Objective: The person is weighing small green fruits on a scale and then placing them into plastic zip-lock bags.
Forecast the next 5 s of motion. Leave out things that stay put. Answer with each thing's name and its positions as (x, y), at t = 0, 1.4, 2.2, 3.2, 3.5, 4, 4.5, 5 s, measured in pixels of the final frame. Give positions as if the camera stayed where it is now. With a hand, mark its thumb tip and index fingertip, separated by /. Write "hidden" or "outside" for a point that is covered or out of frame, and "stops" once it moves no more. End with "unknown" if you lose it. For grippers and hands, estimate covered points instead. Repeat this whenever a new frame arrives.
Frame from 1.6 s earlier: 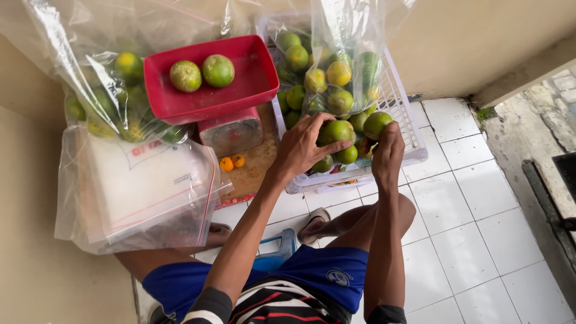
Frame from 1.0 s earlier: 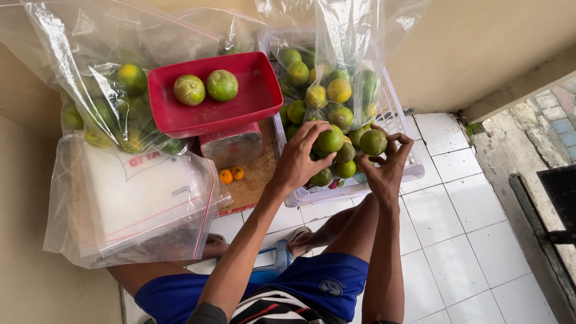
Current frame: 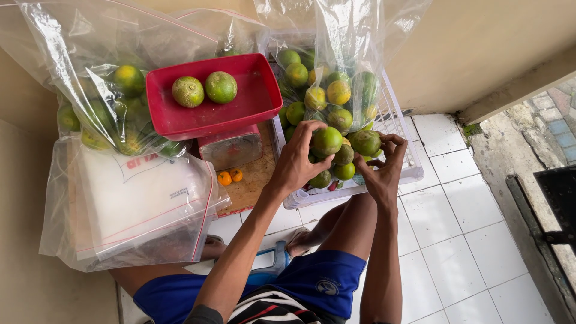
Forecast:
right hand: (355, 154)/(384, 139) (355, 154)/(372, 138) (343, 160)/(370, 141) (345, 156)/(365, 136) (350, 158)/(368, 132) (377, 148)/(360, 156) (346, 160)/(371, 141) (362, 150)/(364, 138)

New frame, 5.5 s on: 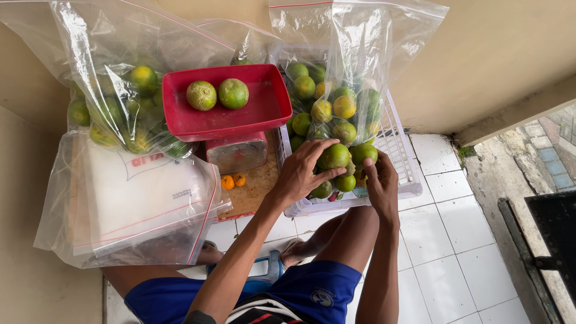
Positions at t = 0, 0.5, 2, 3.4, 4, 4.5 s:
right hand: (368, 158)/(366, 151) (353, 170)/(374, 146) (378, 158)/(367, 158) (349, 169)/(372, 151) (354, 166)/(369, 154) (382, 158)/(365, 163)

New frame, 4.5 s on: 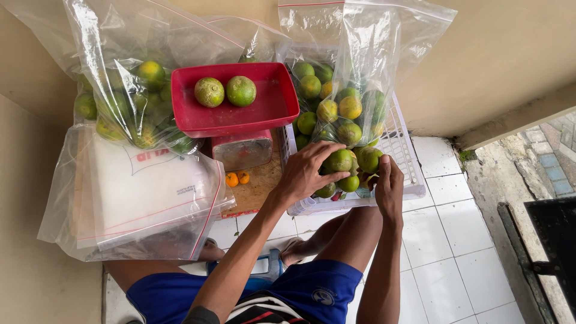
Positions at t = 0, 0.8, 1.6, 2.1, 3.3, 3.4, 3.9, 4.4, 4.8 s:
small green citrus fruit: (370, 160) (368, 159) (372, 160) (370, 161) (276, 80) (273, 80) stops
left hand: (347, 174)/(345, 146) (347, 171)/(345, 145) (336, 175)/(344, 150) (327, 187)/(332, 157) (202, 242)/(206, 224) (197, 244)/(202, 227) (206, 250)/(209, 227) (219, 249)/(222, 229) (280, 231)/(287, 211)
right hand: (387, 158)/(369, 163) (367, 162)/(373, 148) (360, 169)/(382, 149) (385, 150)/(371, 167) (282, 97)/(280, 69) (279, 96)/(274, 66) (282, 91)/(271, 58) (354, 114)/(358, 92) (388, 174)/(385, 163)

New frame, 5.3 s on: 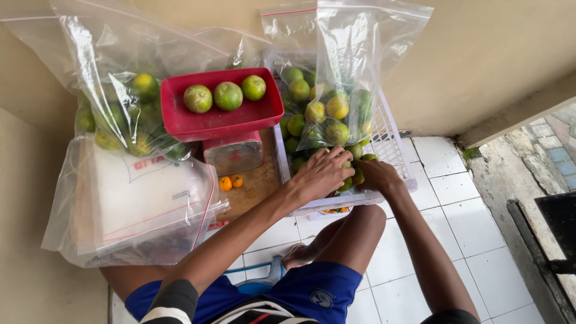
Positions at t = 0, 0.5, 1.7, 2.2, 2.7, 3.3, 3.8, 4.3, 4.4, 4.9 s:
bright green citrus fruit: hidden (354, 150) (332, 153) (319, 137) (323, 144) (322, 150) (319, 141) (325, 143) (325, 147) (326, 148)
yellow-brown citrus fruit: (359, 176) (384, 162) (373, 154) (363, 148) (356, 149) (359, 153) (357, 152) (358, 154) (356, 153) (359, 157)
left hand: (341, 180)/(350, 174) (342, 168)/(346, 174) (341, 162)/(334, 147) (327, 139)/(325, 131) (325, 140)/(326, 142) (328, 163)/(327, 133) (315, 140)/(322, 134) (328, 159)/(329, 124) (327, 162)/(329, 129) (336, 161)/(334, 130)
right hand: (358, 191)/(352, 167) (381, 179)/(375, 155) (396, 143)/(364, 157) (372, 143)/(369, 138) (344, 158)/(368, 139) (375, 150)/(355, 156) (346, 162)/(371, 144) (348, 166)/(375, 141) (348, 163)/(366, 142) (377, 152)/(358, 156)

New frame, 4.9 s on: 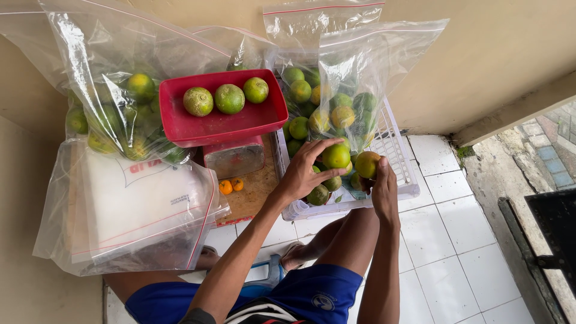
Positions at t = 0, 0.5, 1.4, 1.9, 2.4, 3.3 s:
left hand: (346, 170)/(344, 137) (334, 153)/(334, 145) (337, 175)/(339, 141) (339, 156)/(337, 138) (335, 179)/(343, 147) (340, 176)/(344, 142)
right hand: (386, 160)/(365, 162) (374, 160)/(370, 154) (357, 169)/(376, 157) (394, 155)/(360, 168) (376, 157)/(375, 149) (379, 157)/(372, 158)

